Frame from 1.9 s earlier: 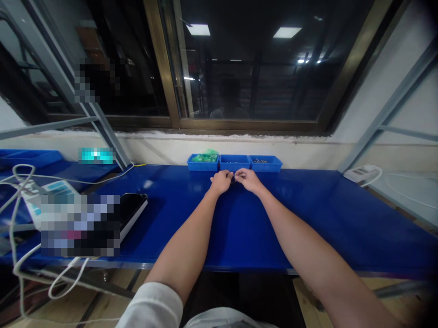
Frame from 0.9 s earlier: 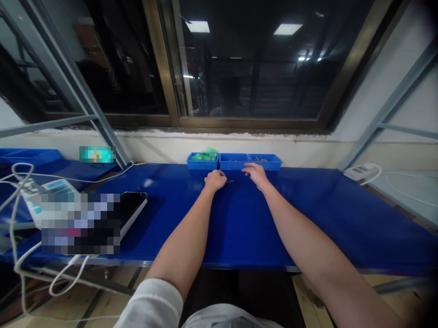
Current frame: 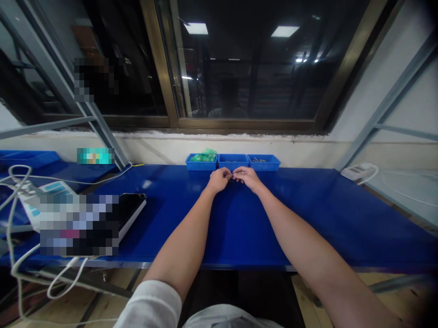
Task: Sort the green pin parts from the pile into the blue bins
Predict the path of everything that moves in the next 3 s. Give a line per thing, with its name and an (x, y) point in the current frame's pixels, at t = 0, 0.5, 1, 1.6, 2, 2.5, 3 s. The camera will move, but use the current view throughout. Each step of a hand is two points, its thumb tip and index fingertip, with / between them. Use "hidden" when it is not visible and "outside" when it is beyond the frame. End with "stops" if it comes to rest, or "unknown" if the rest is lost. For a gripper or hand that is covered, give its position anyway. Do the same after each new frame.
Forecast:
left hand: (231, 176)/(231, 176) (223, 170)/(223, 167) (225, 177)/(227, 173) (229, 180)/(231, 180) (233, 177)/(233, 173) (219, 165)/(220, 166) (222, 169)/(222, 169)
right hand: (234, 175)/(233, 174) (236, 171)/(239, 176) (240, 171)/(238, 167) (236, 179)/(233, 176) (235, 175)/(234, 174) (236, 173)/(238, 176) (243, 170)/(241, 170)

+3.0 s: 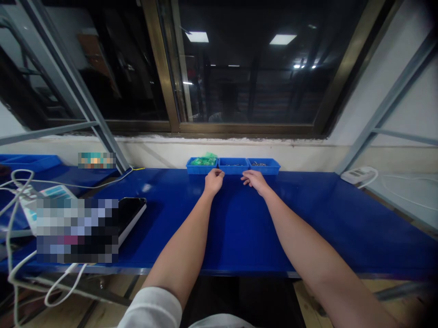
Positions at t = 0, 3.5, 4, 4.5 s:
left hand: (223, 173)/(223, 173) (228, 182)/(230, 183) (227, 181)/(228, 181) (213, 171)/(212, 166)

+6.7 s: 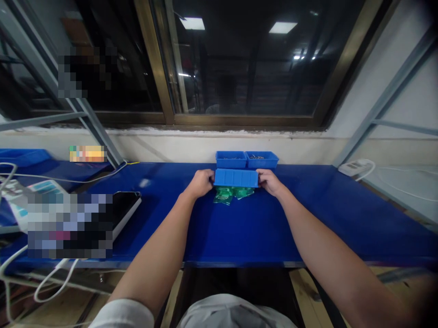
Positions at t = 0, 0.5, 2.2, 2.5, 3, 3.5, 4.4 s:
blue plastic bin: (236, 178) (237, 175) (197, 160) stops
left hand: (210, 183)/(212, 184) (207, 179)/(210, 181) (200, 169)/(192, 161) (200, 171)/(194, 164) (201, 171)/(197, 166) (202, 167)/(199, 162) (222, 161)/(225, 158)

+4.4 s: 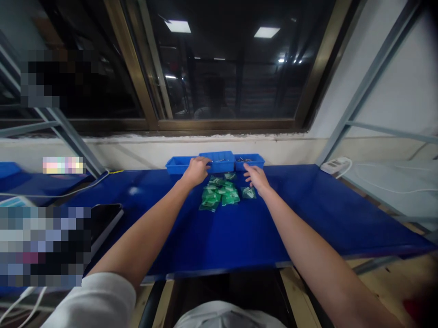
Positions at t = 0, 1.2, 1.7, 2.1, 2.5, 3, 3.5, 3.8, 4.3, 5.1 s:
blue plastic bin: (218, 162) (220, 171) (217, 167) (227, 158) (241, 158) (223, 161) (216, 162) stops
blue plastic bin: (249, 161) (249, 161) (249, 161) (249, 161) (249, 161) (249, 161) (249, 161) (249, 161) (251, 163) (240, 168)
bunch of metal pins: (220, 160) (220, 175) (212, 200) stops
bunch of metal pins: (245, 159) (245, 159) (245, 159) (245, 159) (245, 159) (245, 159) (245, 159) (245, 159) (249, 163) (238, 171)
left hand: (209, 166)/(212, 163) (207, 186)/(207, 183) (201, 182)/(204, 181) (206, 181)/(208, 178) (226, 186)/(220, 178) (237, 188)/(232, 184) (225, 181)/(224, 174) (198, 173)/(194, 164) (192, 172)/(188, 167) (217, 192)/(211, 180)
right hand: (244, 165)/(245, 169) (229, 180)/(237, 161) (229, 181)/(232, 162) (237, 171)/(248, 154) (255, 155)/(261, 154) (230, 147)/(236, 149) (229, 173)/(227, 159) (247, 168)/(251, 161) (262, 165)/(267, 169) (257, 174)/(253, 169)

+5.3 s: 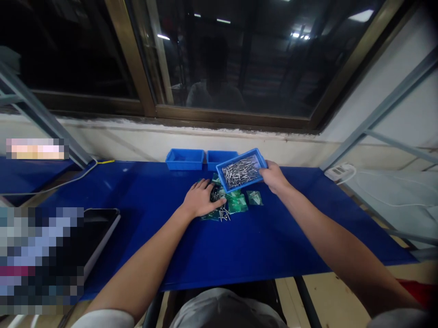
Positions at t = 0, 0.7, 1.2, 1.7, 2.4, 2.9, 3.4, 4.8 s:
blue plastic bin: (242, 170) (231, 172) (228, 171) (233, 167) (266, 153) (258, 163) stops
bunch of metal pins: (241, 172) (228, 176) (224, 184) (221, 196) (221, 196) (221, 196) (221, 196) (224, 193)
left hand: (224, 201)/(216, 184) (226, 201)/(216, 186) (225, 200)/(216, 187) (225, 203)/(214, 184) (217, 208)/(212, 184) (209, 188)/(202, 173) (200, 172)/(190, 162) (222, 192)/(227, 185)
right hand: (259, 173)/(254, 166) (252, 173)/(251, 161) (250, 175)/(248, 161) (251, 173)/(250, 158) (276, 153)/(278, 154) (264, 169)/(275, 162) unknown

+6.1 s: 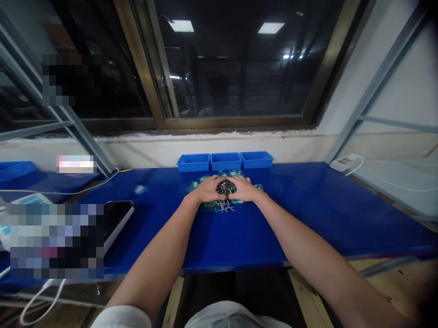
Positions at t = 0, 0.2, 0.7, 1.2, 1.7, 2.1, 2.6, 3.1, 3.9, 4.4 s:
bunch of metal pins: (226, 189) (227, 186) (228, 178) (221, 187) (223, 193) stops
left hand: (226, 199)/(227, 181) (225, 195)/(227, 181) (226, 181)/(229, 173) (218, 170)/(218, 166) (211, 172)/(216, 172) (211, 176)/(218, 175) (214, 178)/(214, 159) (214, 203)/(210, 174) (217, 180)/(221, 178) (205, 178)/(207, 176)
right hand: (228, 196)/(224, 178) (229, 192)/(225, 181) (232, 178)/(227, 173) (243, 166)/(239, 164) (252, 166)/(250, 163) (245, 170)/(244, 169) (244, 185)/(248, 166) (239, 203)/(237, 174) unknown

